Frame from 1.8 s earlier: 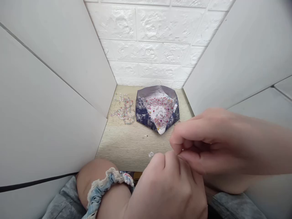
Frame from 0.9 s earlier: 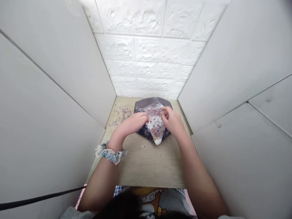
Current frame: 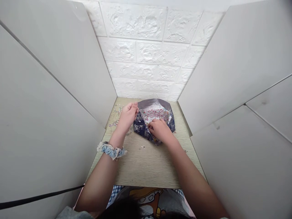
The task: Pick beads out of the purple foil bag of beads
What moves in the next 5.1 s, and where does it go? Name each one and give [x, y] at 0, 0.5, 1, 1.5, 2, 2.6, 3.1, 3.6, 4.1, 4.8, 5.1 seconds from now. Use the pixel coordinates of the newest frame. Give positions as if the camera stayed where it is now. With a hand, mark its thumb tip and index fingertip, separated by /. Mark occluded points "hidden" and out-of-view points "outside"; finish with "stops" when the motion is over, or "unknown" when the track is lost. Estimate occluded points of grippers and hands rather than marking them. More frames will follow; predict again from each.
left hand: [138, 102]/[137, 111] [149, 111]/[147, 117] [154, 113]/[151, 121] [152, 112]/[152, 120] [154, 115]/[153, 118] [155, 113]/[154, 118] [155, 113]/[154, 119] [155, 113]/[155, 119] [157, 117]/[155, 122] [154, 115]/[152, 119] [150, 112]/[149, 115]
right hand: [150, 127]/[150, 130] [158, 114]/[157, 114] [160, 112]/[159, 113] [156, 115]/[156, 115] [160, 112]/[160, 112] [156, 115]/[157, 114] [155, 116]/[156, 115] [154, 117]/[153, 116] [159, 116]/[157, 120] [157, 117]/[155, 118] [156, 124]/[155, 128]

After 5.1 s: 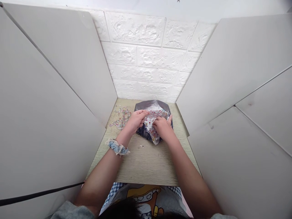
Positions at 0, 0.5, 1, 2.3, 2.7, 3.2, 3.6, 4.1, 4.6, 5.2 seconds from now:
left hand: [150, 112]/[149, 115] [148, 110]/[147, 113] [149, 111]/[148, 114] [150, 112]/[149, 116] [137, 103]/[139, 106] [142, 106]/[143, 108] [143, 106]/[143, 113] [145, 107]/[143, 114] [144, 108]/[142, 115] [142, 112]/[140, 115]
right hand: [155, 124]/[154, 128] [154, 122]/[151, 124] [153, 122]/[150, 125] [158, 116]/[156, 117] [154, 133]/[154, 133] [154, 123]/[151, 121] [146, 122]/[143, 118] [146, 120]/[152, 113] [157, 120]/[152, 119] [151, 119]/[149, 119]

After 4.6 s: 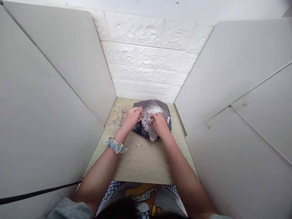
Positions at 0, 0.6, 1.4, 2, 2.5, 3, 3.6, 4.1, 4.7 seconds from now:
left hand: [143, 107]/[140, 114] [140, 111]/[138, 114] [145, 110]/[142, 117] [148, 112]/[147, 116] [149, 111]/[147, 118] [148, 110]/[147, 117] [148, 111]/[145, 119] stops
right hand: [155, 120]/[150, 119] [149, 118]/[147, 119] [145, 120]/[144, 121] [154, 112]/[153, 113] [152, 114]/[150, 114] [151, 115]/[149, 115] stops

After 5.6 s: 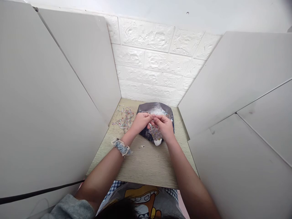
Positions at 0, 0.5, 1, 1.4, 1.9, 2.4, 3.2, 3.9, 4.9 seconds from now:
left hand: [156, 115]/[154, 122] [157, 115]/[155, 121] [155, 116]/[156, 120] [154, 117]/[155, 119] [146, 111]/[143, 114] [148, 110]/[147, 114] [154, 114]/[152, 118] [158, 116]/[155, 121] [156, 116]/[152, 121]
right hand: [154, 118]/[153, 119] [157, 118]/[154, 119] [157, 118]/[155, 121] [165, 115]/[162, 116] [160, 122]/[157, 123] [158, 122]/[155, 123] [159, 116]/[157, 116] [159, 116]/[157, 116] [156, 117]/[155, 116]

